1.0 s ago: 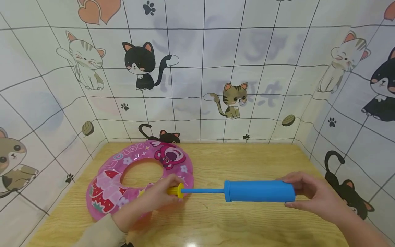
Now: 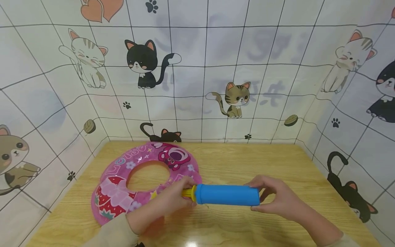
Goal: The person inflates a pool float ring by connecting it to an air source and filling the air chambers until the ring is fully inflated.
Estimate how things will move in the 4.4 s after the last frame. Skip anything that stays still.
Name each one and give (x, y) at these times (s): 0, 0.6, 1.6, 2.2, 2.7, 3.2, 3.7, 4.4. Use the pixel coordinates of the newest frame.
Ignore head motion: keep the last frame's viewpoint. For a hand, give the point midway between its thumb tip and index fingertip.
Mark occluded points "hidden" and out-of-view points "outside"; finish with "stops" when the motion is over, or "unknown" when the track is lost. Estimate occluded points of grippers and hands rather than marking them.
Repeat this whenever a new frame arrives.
blue hand air pump: (223, 195) (246, 194) (222, 199) (233, 201) (250, 202) (235, 200) (222, 199) (241, 199)
left hand: (198, 196) (186, 191) (198, 199) (197, 198) (189, 196) (190, 195) (199, 197) (190, 194)
right hand: (253, 197) (286, 197) (250, 203) (269, 204) (294, 207) (270, 204) (249, 203) (281, 203)

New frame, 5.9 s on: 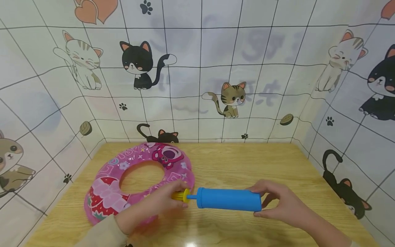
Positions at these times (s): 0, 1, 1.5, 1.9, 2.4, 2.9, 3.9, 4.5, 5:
blue hand air pump: (223, 199) (233, 199) (218, 199) (220, 200) (240, 197) (239, 196) (224, 195) (245, 198) (230, 199)
left hand: (192, 197) (184, 196) (195, 200) (193, 198) (186, 194) (186, 192) (193, 193) (183, 193) (190, 196)
right hand: (254, 202) (270, 200) (246, 203) (251, 202) (283, 198) (281, 199) (258, 199) (289, 200) (267, 201)

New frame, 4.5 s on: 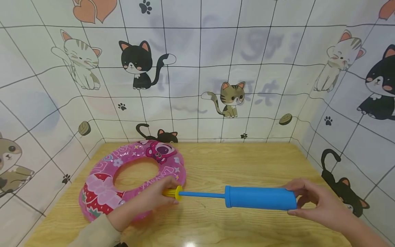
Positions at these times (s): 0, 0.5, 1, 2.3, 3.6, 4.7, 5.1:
blue hand air pump: (245, 198) (229, 198) (223, 197) (235, 198) (236, 198) (221, 194) (222, 193)
pink inflatable pool ring: (133, 180) (136, 183) (142, 185) (135, 181) (136, 178) (140, 179) (140, 179)
left hand: (182, 193) (190, 196) (200, 199) (188, 193) (185, 193) (195, 192) (195, 191)
right hand: (288, 199) (266, 200) (253, 199) (275, 203) (279, 204) (252, 200) (252, 198)

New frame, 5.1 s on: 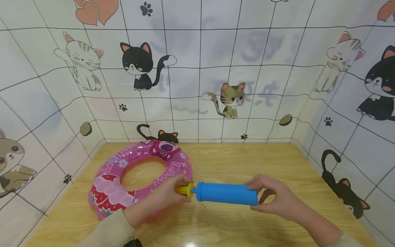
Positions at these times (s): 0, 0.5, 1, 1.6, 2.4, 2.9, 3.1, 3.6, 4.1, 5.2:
blue hand air pump: (222, 193) (239, 196) (234, 196) (216, 196) (241, 199) (242, 200) (233, 199) (216, 197) (224, 195) (234, 201)
pink inflatable pool ring: (140, 179) (135, 177) (133, 177) (138, 180) (136, 180) (135, 179) (135, 180) (138, 182) (135, 179) (131, 180)
left hand: (195, 191) (185, 191) (185, 192) (196, 193) (191, 194) (188, 195) (190, 195) (195, 195) (188, 193) (183, 194)
right hand: (252, 198) (278, 199) (272, 200) (245, 200) (282, 202) (284, 203) (270, 202) (244, 200) (258, 197) (275, 203)

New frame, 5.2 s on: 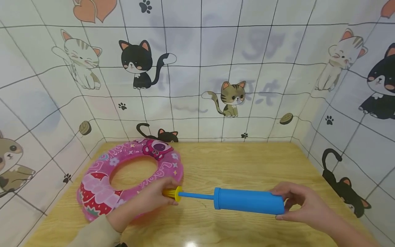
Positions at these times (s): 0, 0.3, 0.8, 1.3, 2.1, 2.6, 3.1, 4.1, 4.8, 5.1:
blue hand air pump: (235, 200) (224, 199) (219, 201) (237, 198) (232, 200) (217, 199) (224, 198) (233, 202) (212, 204) (223, 206)
left hand: (183, 194) (190, 194) (195, 198) (189, 193) (188, 195) (195, 198) (191, 195) (187, 196) (191, 200) (188, 201)
right hand: (276, 203) (258, 203) (249, 204) (275, 200) (269, 203) (247, 202) (258, 201) (271, 206) (243, 209) (258, 213)

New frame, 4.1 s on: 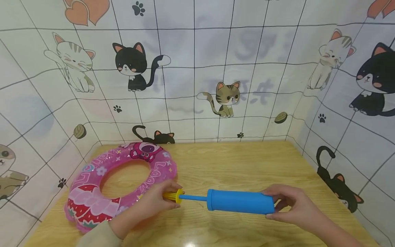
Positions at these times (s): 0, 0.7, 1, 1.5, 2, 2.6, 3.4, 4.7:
blue hand air pump: (229, 201) (209, 204) (219, 205) (240, 205) (228, 195) (213, 195) (231, 196) (212, 196)
left hand: (184, 197) (188, 201) (184, 202) (180, 199) (180, 191) (190, 192) (180, 192) (191, 194)
right hand: (267, 204) (239, 208) (254, 212) (284, 208) (267, 199) (241, 199) (270, 201) (241, 201)

